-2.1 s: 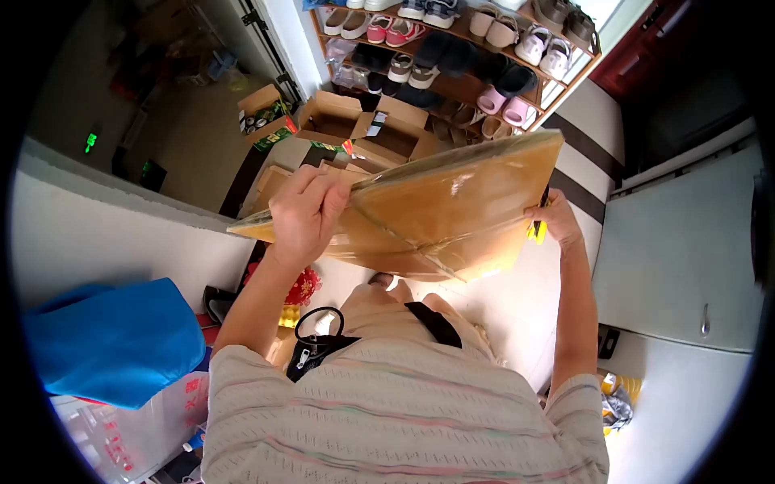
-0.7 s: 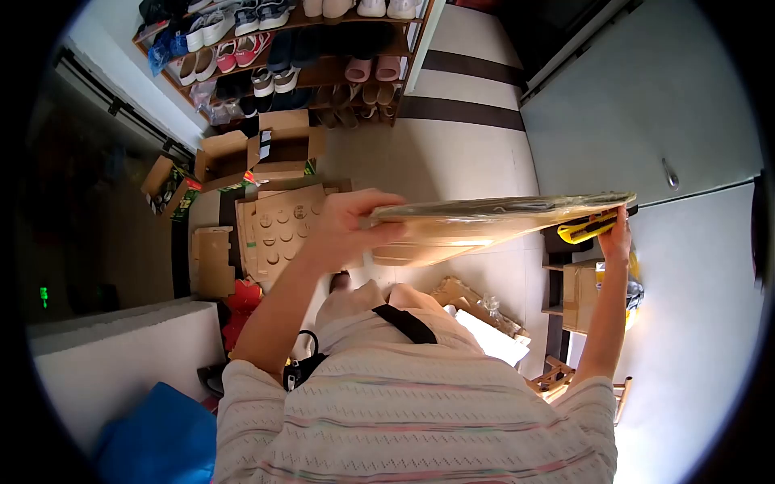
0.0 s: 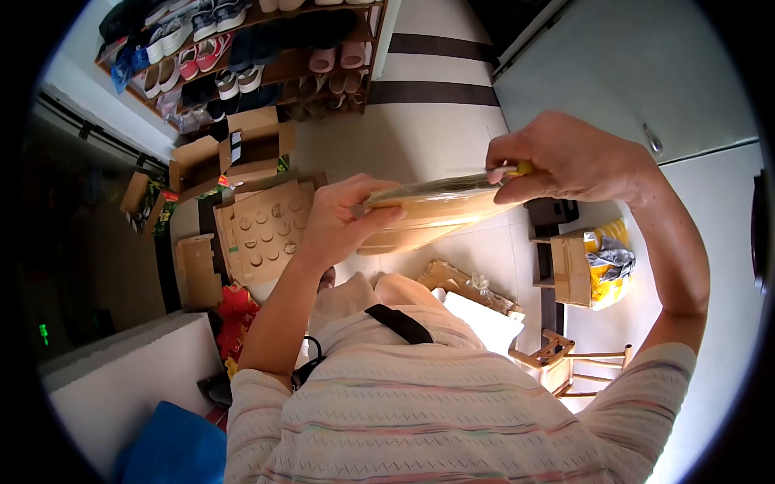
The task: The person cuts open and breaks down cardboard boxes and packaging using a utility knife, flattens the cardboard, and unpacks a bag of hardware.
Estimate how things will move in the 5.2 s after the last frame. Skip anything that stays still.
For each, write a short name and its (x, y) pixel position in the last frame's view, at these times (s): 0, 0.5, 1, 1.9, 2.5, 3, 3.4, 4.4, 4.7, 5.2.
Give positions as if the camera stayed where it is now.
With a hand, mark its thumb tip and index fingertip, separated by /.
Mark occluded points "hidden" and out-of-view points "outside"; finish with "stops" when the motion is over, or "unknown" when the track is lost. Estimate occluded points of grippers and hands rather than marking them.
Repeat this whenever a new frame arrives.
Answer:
large brown taped cardboard box: (442, 212) (419, 215) (414, 211) (446, 199) (472, 204) (464, 200) (481, 195) (485, 201) (496, 198) (511, 209)
yellow and black utility knife: (518, 169) (442, 183) (576, 131) (640, 166) (667, 163) (685, 200) (576, 186) (554, 208) (557, 229) (554, 188)
left hand: (400, 213)/(403, 192) (398, 214)/(398, 191) (399, 209)/(400, 187) (383, 210)/(387, 189) (373, 216)/(376, 200) (339, 219)/(342, 198) (379, 221)/(380, 199) (512, 154)/(501, 147) (512, 145)/(504, 136) (513, 176)/(517, 163)
right hand: (505, 198)/(511, 174) (454, 186)/(464, 182) (454, 175)/(459, 175) (571, 169)/(570, 171) (610, 163)/(611, 163) (660, 175)/(663, 168) (559, 166)/(558, 157) (536, 209)/(539, 186) (542, 223)/(546, 200) (535, 182)/(536, 167)

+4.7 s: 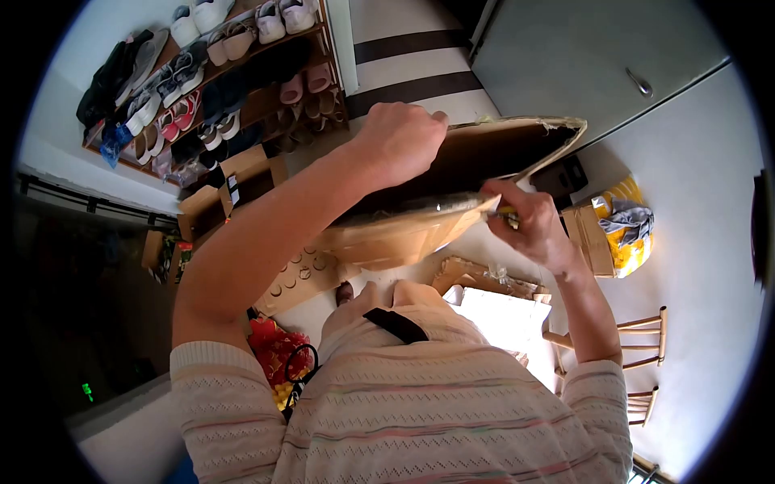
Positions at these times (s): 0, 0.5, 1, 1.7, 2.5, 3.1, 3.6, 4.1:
large brown taped cardboard box: (430, 200) (451, 207) (433, 196) (424, 200) (438, 196) (419, 195) (395, 184) (402, 226)
yellow and black utility knife: (510, 217) (503, 171) (505, 198) (478, 193) (446, 215) (427, 232) (444, 227) (424, 140)
left hand: (437, 139)/(427, 131) (441, 172)/(439, 159) (446, 148)/(423, 141) (434, 149)/(408, 142) (435, 167)/(408, 162) (396, 172)/(362, 170) (354, 180)/(345, 177) (389, 225)/(360, 221)
right hand: (491, 214)/(489, 188) (477, 170)/(477, 153) (498, 170)/(491, 158) (460, 168)/(465, 169) (439, 211)/(442, 208) (422, 232)/(427, 233) (434, 227)/(439, 222) (402, 149)/(409, 124)

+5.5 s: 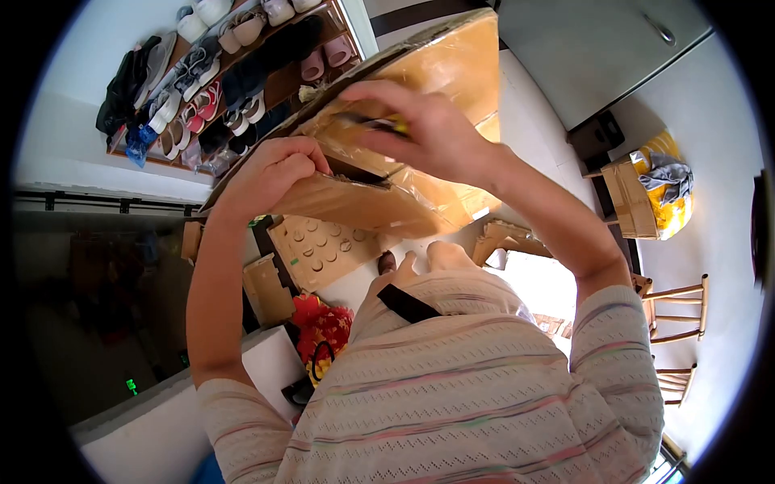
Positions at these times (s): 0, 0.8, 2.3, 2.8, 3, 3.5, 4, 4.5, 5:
large brown taped cardboard box: (394, 167) (351, 152) (305, 164) (310, 156) (326, 147) (356, 139) (350, 152) (339, 160) (346, 161)
yellow and black utility knife: (385, 125) (394, 195) (448, 214) (509, 216) (448, 201) (422, 163) (437, 181) (481, 141) (496, 117)
left hand: (316, 168)/(316, 173) (274, 218)/(277, 207) (234, 241)/(237, 225) (233, 239)/(237, 225) (247, 220)/(249, 209) (279, 229)/(285, 216) (245, 256)/(249, 247) (221, 264)/(223, 246) (228, 242)/(210, 211)
right hand: (367, 144)/(364, 107) (391, 199)/(392, 193) (426, 216)/(423, 213) (481, 222)/(483, 219) (447, 205)/(446, 200) (373, 180)/(358, 179) (390, 197)/(381, 195) (452, 151)/(452, 141) (472, 117)/(474, 112)

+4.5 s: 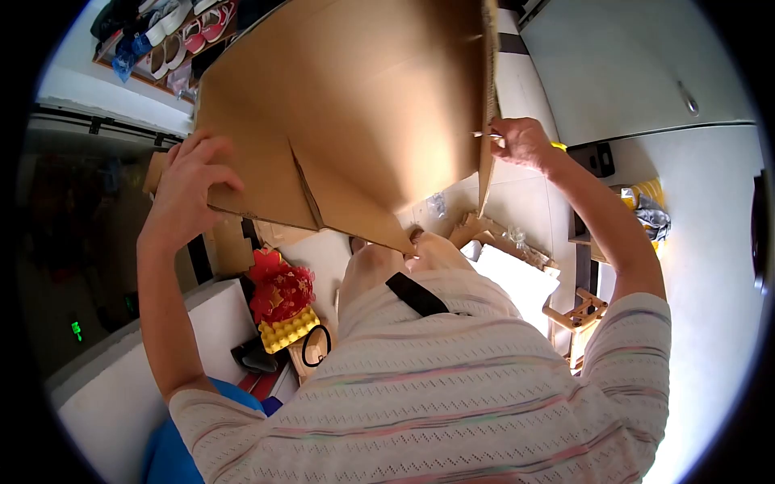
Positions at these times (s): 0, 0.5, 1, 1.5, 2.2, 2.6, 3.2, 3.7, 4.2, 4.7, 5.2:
large brown taped cardboard box: (351, 115) (357, 118) (349, 129) (409, 99) (415, 90) (396, 82) (369, 64) stops
yellow and black utility knife: (527, 142) (541, 123) (540, 84) (544, 158) (479, 317) (434, 321) (424, 344) (399, 331) (397, 292) (416, 287) (418, 287)
left hand: (217, 209)/(226, 187) (234, 181)/(218, 136) (194, 228)/(180, 202) (315, 174)/(310, 166) (379, 184)/(371, 168) (367, 179)/(361, 171) (396, 247)/(389, 229) (372, 273)/(373, 268) (395, 251)/(395, 250) (432, 201)/(431, 190) (439, 204)/(438, 203)
right hand: (496, 141)/(497, 131) (519, 115)/(522, 112) (531, 80)/(533, 76) (542, 167)/(537, 157) (470, 303)/(473, 295) (428, 308)/(435, 297) (418, 343)/(424, 327) (399, 317)/(401, 309) (404, 277)/(404, 276) (419, 277)/(416, 275) (420, 275)/(418, 273)

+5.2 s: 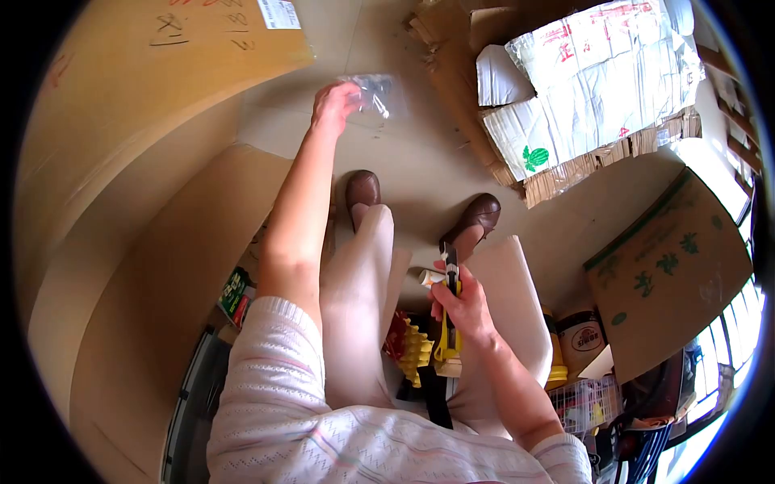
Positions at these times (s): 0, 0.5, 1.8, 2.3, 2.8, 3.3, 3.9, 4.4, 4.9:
yellow and black utility knife: (451, 315) (433, 338) outside hidden hidden hidden outside outside outside
clear plastic bag of hardware: (369, 96) (345, 291) hidden hidden hidden hidden (137, 473) (94, 421) (67, 387)
left hand: (351, 85)/(353, 83) (266, 254)/(288, 245) unknown
right hand: (438, 287)/(437, 269) (433, 302)/(429, 288) unknown

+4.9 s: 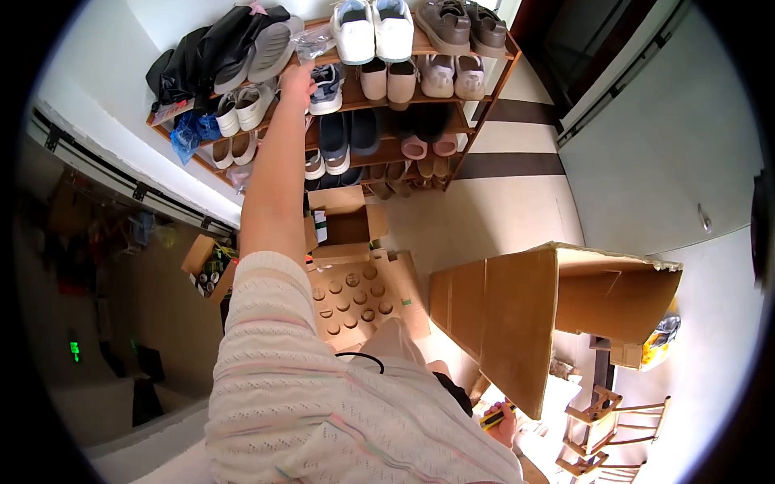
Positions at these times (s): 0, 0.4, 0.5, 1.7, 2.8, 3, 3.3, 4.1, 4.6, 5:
large brown taped cardboard box: (557, 309) (557, 309) (557, 309) (576, 310) (565, 392) (542, 399) (537, 387) (583, 305) (604, 262) (613, 241)
yellow and black utility knife: (493, 417) (509, 405) (514, 409) (616, 365) (583, 439) (567, 450) (568, 447) (605, 390) (609, 344) (623, 334)
left hand: (311, 60)/(305, 64) (435, 186)/(437, 173) (462, 215)/(465, 198) (524, 384)/(557, 329) (480, 466)/(518, 455) (458, 476)/(495, 464) (450, 465)/(476, 446) (546, 298)/(545, 275) (612, 224)/(592, 213) (595, 196)/(582, 142)
right hand: (503, 404)/(507, 400) (508, 398)/(507, 395) (520, 397)/(518, 395) (627, 335)/(634, 332) (598, 424)/(598, 424) (580, 439)/(581, 437) (582, 434)/(582, 432) (620, 365)/(620, 366) (625, 318)/(625, 319) (634, 307)/(633, 309)

